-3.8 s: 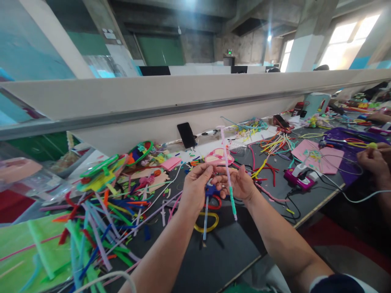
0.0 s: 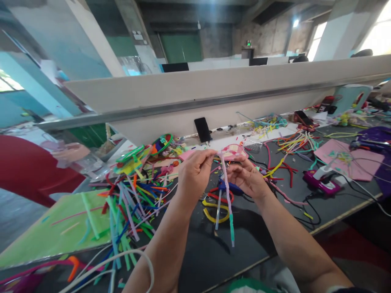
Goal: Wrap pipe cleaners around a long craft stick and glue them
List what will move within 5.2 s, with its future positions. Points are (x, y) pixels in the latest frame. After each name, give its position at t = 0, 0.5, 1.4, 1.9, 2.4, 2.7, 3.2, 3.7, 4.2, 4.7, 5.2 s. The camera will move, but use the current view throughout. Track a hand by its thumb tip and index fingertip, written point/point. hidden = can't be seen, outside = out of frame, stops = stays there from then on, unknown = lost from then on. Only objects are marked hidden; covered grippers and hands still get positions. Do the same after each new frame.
long craft stick wrapped in lilac and teal pipe cleaners: (229, 198) (254, 213) (257, 215) (255, 215) (254, 216) (254, 217) (265, 199) (266, 200) (262, 199) (253, 205) (251, 209)
left hand: (213, 157)/(217, 154) (230, 165)/(236, 161) (225, 162)/(228, 158) (228, 166)/(232, 164) (227, 166)/(232, 166) (228, 166)/(231, 166) (243, 169)/(241, 169) (268, 192)/(270, 195) (260, 185)/(258, 182) (234, 163)/(233, 163) (232, 165)/(233, 166)
right hand: (242, 172)/(236, 161) (245, 167)/(240, 158) (241, 163)/(239, 160) (240, 164)/(238, 164) (240, 165)/(237, 165) (239, 165)/(237, 166) (262, 152)/(260, 153) (266, 153)/(265, 150) (263, 155)/(262, 151) (248, 161)/(248, 161) (242, 164)/(243, 165)

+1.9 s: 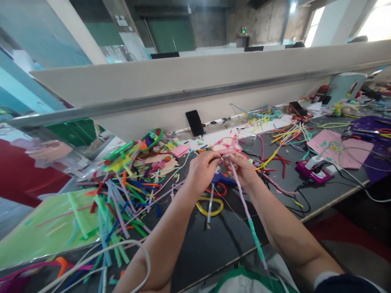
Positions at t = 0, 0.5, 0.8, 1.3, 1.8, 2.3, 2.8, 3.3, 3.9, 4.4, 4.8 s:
long craft stick wrapped in lilac and teal pipe cleaners: (245, 208) (244, 208) (244, 209) (256, 191) (256, 191) (252, 191) (244, 197) (241, 201) (240, 203) (243, 196) (242, 196)
left hand: (218, 159)/(223, 157) (217, 159)/(222, 159) (218, 159)/(222, 159) (234, 161)/(232, 161) (258, 183)/(261, 187) (250, 177)/(249, 174) (223, 156)/(223, 155) (222, 157)/(223, 158) (221, 157)/(222, 159) (209, 149)/(213, 148) (220, 158)/(221, 157)
right hand: (230, 156)/(228, 157) (230, 157)/(227, 158) (229, 158)/(227, 159) (253, 143)/(252, 144) (257, 144)/(255, 141) (254, 146)/(253, 143) (238, 153)/(239, 153) (233, 157)/(233, 157) (232, 157)/(232, 158) (240, 151)/(241, 152) (240, 150)/(241, 151)

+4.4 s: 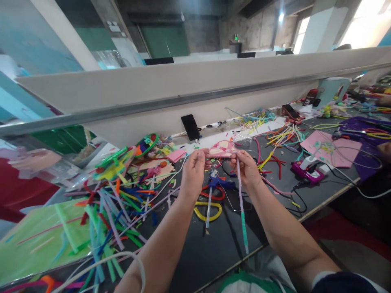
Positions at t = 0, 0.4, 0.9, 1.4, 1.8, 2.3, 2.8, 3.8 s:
long craft stick wrapped in lilac and teal pipe cleaners: (241, 199) (239, 199) (238, 201) (239, 200) (248, 190) (242, 179) (221, 162) (219, 159)
left hand: (205, 153)/(209, 152) (217, 162)/(217, 161) (216, 164)/(217, 162) (218, 162)/(218, 160) (251, 183)/(250, 186) (248, 181)/(248, 182) (228, 165)/(228, 165) (225, 164)/(225, 165)
right hand: (236, 154)/(237, 155) (236, 154)/(237, 154) (234, 155)/(234, 157) (237, 153)/(238, 154) (256, 145)/(256, 144) (264, 144)/(259, 139) (250, 145)/(245, 145) (234, 154)/(231, 155)

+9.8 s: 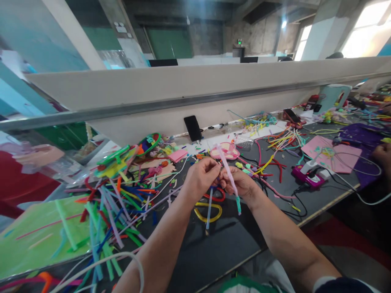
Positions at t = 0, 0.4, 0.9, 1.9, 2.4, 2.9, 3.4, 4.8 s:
long craft stick wrapped in lilac and teal pipe cleaners: (231, 178) (239, 176) (238, 177) (234, 173) (232, 172) (238, 182) (236, 182) (228, 162)
left hand: (222, 167)/(221, 170) (222, 165)/(220, 166) (219, 164)/(218, 163) (215, 162)/(214, 161) (212, 161)/(211, 160) (218, 166)/(217, 164) (219, 168)/(217, 166) (207, 156)/(207, 157)
right hand: (225, 176)/(221, 178) (225, 174)/(221, 176) (223, 175)/(220, 176) (222, 173)/(217, 175) (233, 161)/(215, 172) (221, 177)/(218, 181) (222, 179)/(217, 183) (224, 175)/(222, 173)

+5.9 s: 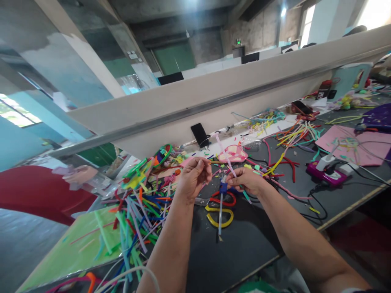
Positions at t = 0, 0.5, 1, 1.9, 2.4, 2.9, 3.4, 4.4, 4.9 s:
long craft stick wrapped in lilac and teal pipe cleaners: (232, 168) (236, 166) (229, 162) (230, 163) (220, 161) (239, 170) (241, 174) (228, 166) (229, 164)
left hand: (204, 162)/(208, 163) (224, 168)/(225, 166) (217, 164)/(219, 164) (216, 164)/(219, 167) (214, 165)/(215, 165) (226, 170)/(226, 171) (224, 169)/(224, 169) (216, 166)/(216, 165) (219, 168)/(219, 168)
right hand: (228, 183)/(227, 181) (230, 175)/(229, 174) (234, 163)/(230, 161) (234, 164)/(229, 163) (241, 167)/(229, 163) (228, 177)/(228, 175) (230, 178)/(226, 176) (230, 170)/(228, 168) (227, 176)/(229, 168)

